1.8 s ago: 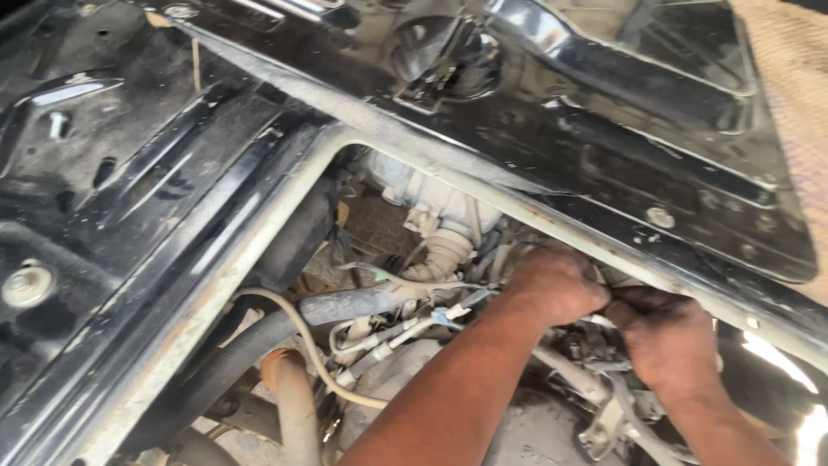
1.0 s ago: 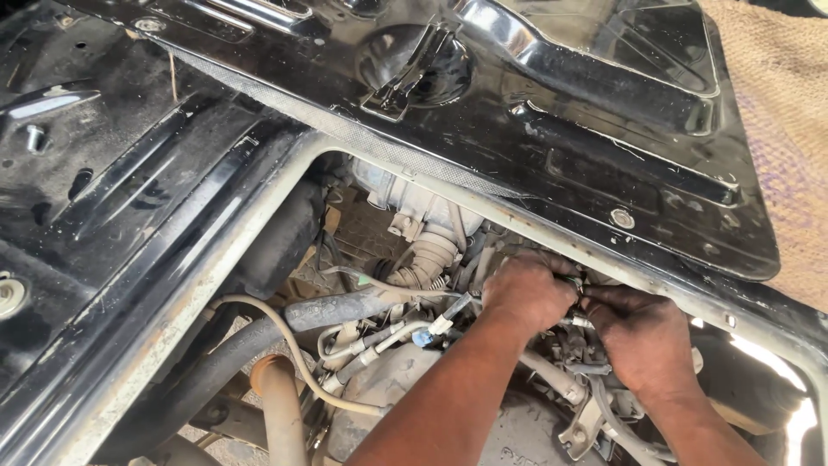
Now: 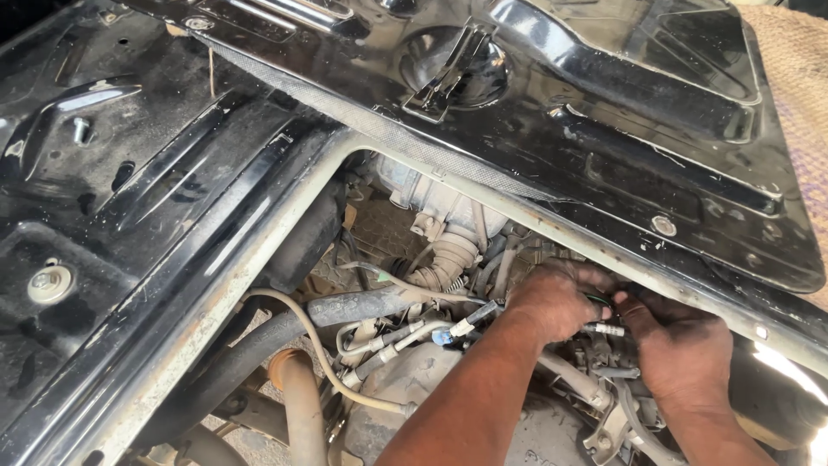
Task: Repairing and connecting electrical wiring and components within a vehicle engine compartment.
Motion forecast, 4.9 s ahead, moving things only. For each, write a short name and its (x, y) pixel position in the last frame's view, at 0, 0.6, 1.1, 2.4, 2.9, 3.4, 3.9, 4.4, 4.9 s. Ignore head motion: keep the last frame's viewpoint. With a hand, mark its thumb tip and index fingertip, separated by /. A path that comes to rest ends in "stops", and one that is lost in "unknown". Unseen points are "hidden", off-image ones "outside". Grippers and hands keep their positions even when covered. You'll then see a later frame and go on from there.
thin green wire: (599, 296) (604, 294) (584, 284) (590, 294) (594, 295) (588, 295) (582, 291) (591, 298) (588, 295)
left hand: (611, 317)/(604, 287) (609, 313)/(606, 297) (594, 295)/(582, 282) (609, 309)/(594, 292) (601, 294)/(605, 287) (608, 311)/(607, 299) (596, 303)/(597, 300) (589, 315)/(594, 298) (594, 316)/(594, 301)
right hand: (621, 301)/(631, 309) (629, 299)/(643, 309) (615, 308)/(620, 313) (629, 317)/(618, 304) (621, 320)/(615, 304) (616, 311)/(626, 303) (601, 318)/(607, 305) (624, 322)/(616, 317) (614, 324)/(609, 317)

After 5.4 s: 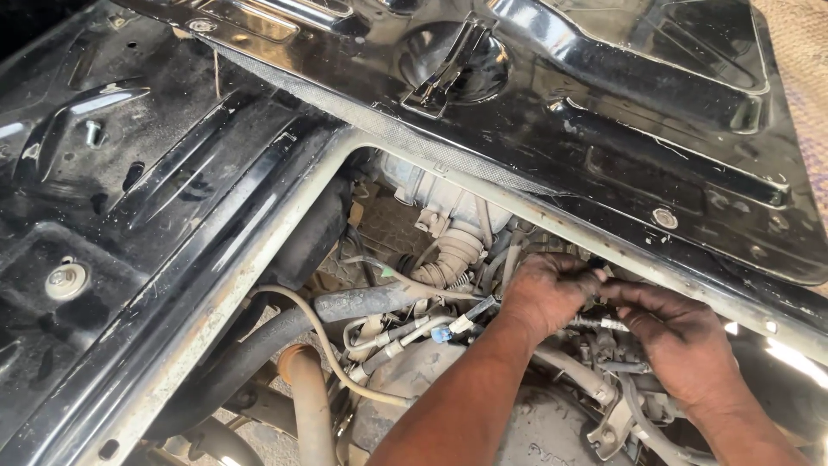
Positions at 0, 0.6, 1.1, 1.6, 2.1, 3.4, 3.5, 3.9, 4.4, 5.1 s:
left hand: (606, 279)/(593, 275) (591, 292)/(596, 286) (617, 295)/(588, 277) (637, 276)/(612, 284) (618, 317)/(599, 301) (621, 279)/(584, 285) (614, 277)/(577, 272) (573, 297)/(572, 296) (622, 312)/(608, 304) (621, 312)/(620, 305)
right hand: (626, 316)/(609, 294) (605, 307)/(612, 293) (619, 310)/(625, 303) (632, 310)/(633, 308) (629, 316)/(633, 307) (616, 322)/(616, 312) (613, 322)/(614, 311) (618, 324)/(614, 315) (622, 329)/(622, 319) (628, 317)/(632, 310)

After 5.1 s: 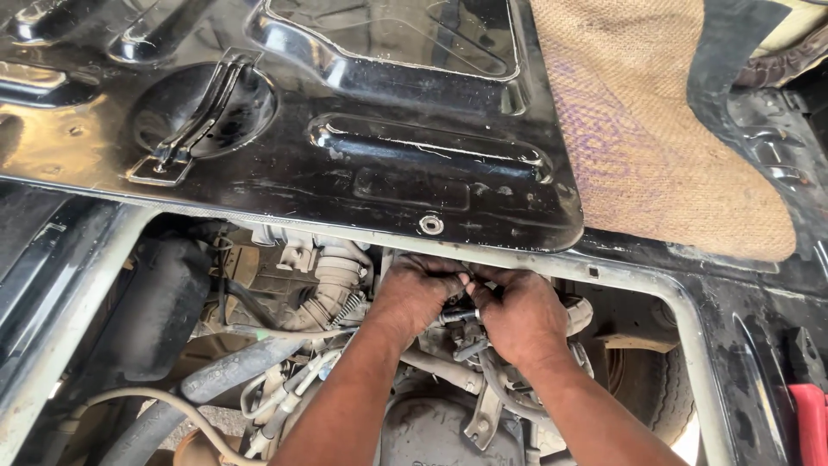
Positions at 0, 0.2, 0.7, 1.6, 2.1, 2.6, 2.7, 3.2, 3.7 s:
thin green wire: hidden hidden hidden (446, 285) (423, 283) (449, 266) (450, 270) hidden hidden
small electrical connector with short leads: hidden hidden hidden hidden (411, 292) (411, 292) (411, 292) (418, 334) (434, 340)
left hand: (466, 283)/(466, 276) (463, 281)/(464, 276) (460, 279)/(460, 279) (416, 296)/(404, 298) (294, 358)/(284, 331) (391, 295)/(387, 283) (406, 301)/(414, 285) (415, 358)/(416, 342) (443, 362)/(442, 340)
right hand: (470, 288)/(475, 278) (469, 292)/(474, 284) (464, 295)/(470, 286) (465, 289)/(471, 283) (462, 296)/(471, 287) (482, 295)/(480, 284) (486, 299)/(476, 287) (458, 302)/(457, 289) (449, 336)/(439, 308)

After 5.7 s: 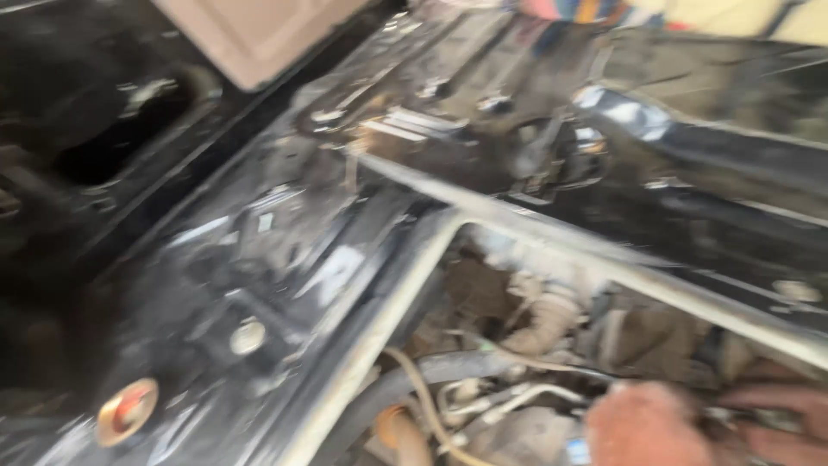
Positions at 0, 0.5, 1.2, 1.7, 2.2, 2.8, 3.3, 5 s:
small electrical connector with short leads: hidden (707, 400) (731, 402) (760, 410) (715, 408) (732, 409) (734, 400) (626, 335)
left hand: outside/(635, 455) (701, 420)/(687, 410) (724, 415)/(704, 411) (726, 404)/(711, 439) (658, 423)/(686, 407) (710, 398)/(709, 417) (713, 394)/(715, 416) (617, 350)/(611, 340)
right hand: (720, 409)/(707, 383) (714, 423)/(707, 396) (720, 425)/(710, 397) (726, 432)/(713, 398) outside outside outside outside

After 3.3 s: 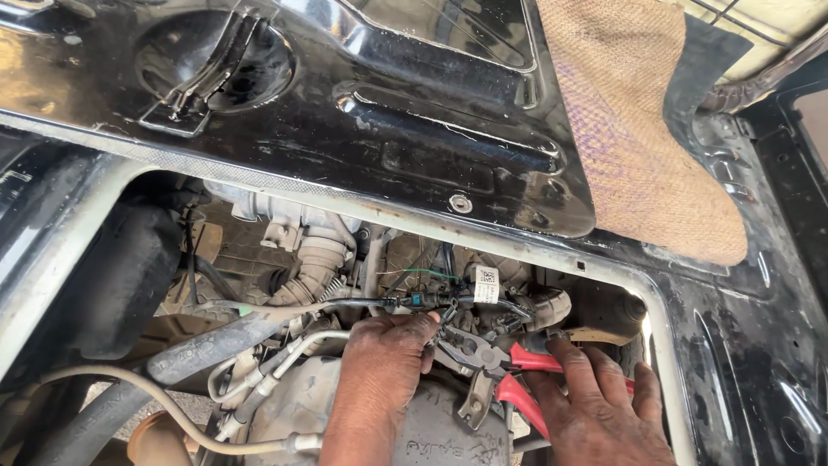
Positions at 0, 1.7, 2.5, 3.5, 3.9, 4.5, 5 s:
thin green wire: (427, 272) (427, 272) hidden hidden (408, 279) (461, 283) (462, 271)
small electrical connector with short leads: (441, 321) (353, 281) (358, 290) (382, 301) (381, 298) hidden hidden
left hand: (436, 313)/(440, 331) (352, 295)/(349, 284) (360, 301)/(345, 284) (405, 309)/(379, 289) (403, 307)/(380, 285) (449, 317)/(422, 300) (438, 274)/(392, 265)
right hand: (521, 451)/(535, 370) (603, 395)/(609, 366) (441, 274)/(476, 264) (457, 286)/(472, 250) (440, 294)/(434, 278) (485, 292)/(485, 284) (484, 290)/(477, 272)

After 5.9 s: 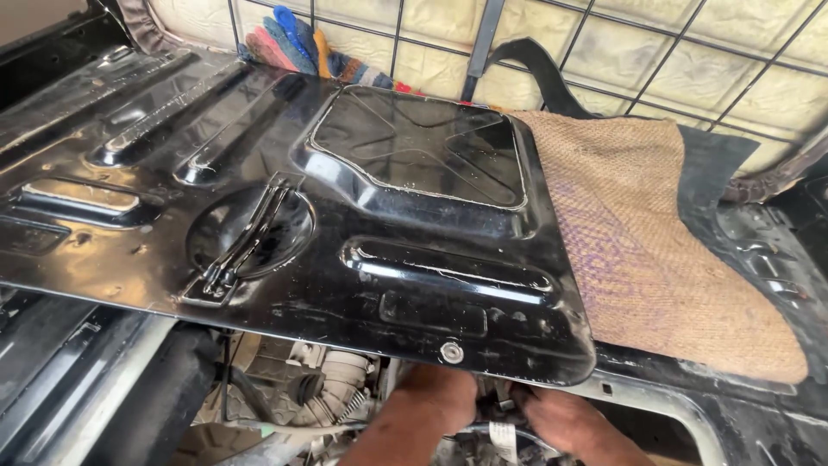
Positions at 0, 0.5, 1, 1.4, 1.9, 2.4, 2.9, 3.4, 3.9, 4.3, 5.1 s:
left hand: (466, 417)/(463, 412) (468, 403)/(463, 387) (479, 406)/(461, 405) (491, 396)/(460, 411) (484, 406)/(462, 423) (485, 415)/(462, 423) (490, 391)/(459, 425) (482, 404)/(458, 419) (492, 396)/(471, 390) (446, 386)/(413, 382) (449, 385)/(450, 376)
right hand: (515, 396)/(513, 394) (511, 371)/(502, 369) (514, 387)/(506, 383) (519, 381)/(515, 377) (518, 386)/(517, 383) (509, 389)/(508, 384) (505, 391)/(499, 385) (499, 392)/(496, 391) (499, 396)/(494, 393) (505, 389)/(495, 376) (497, 384)/(507, 373)

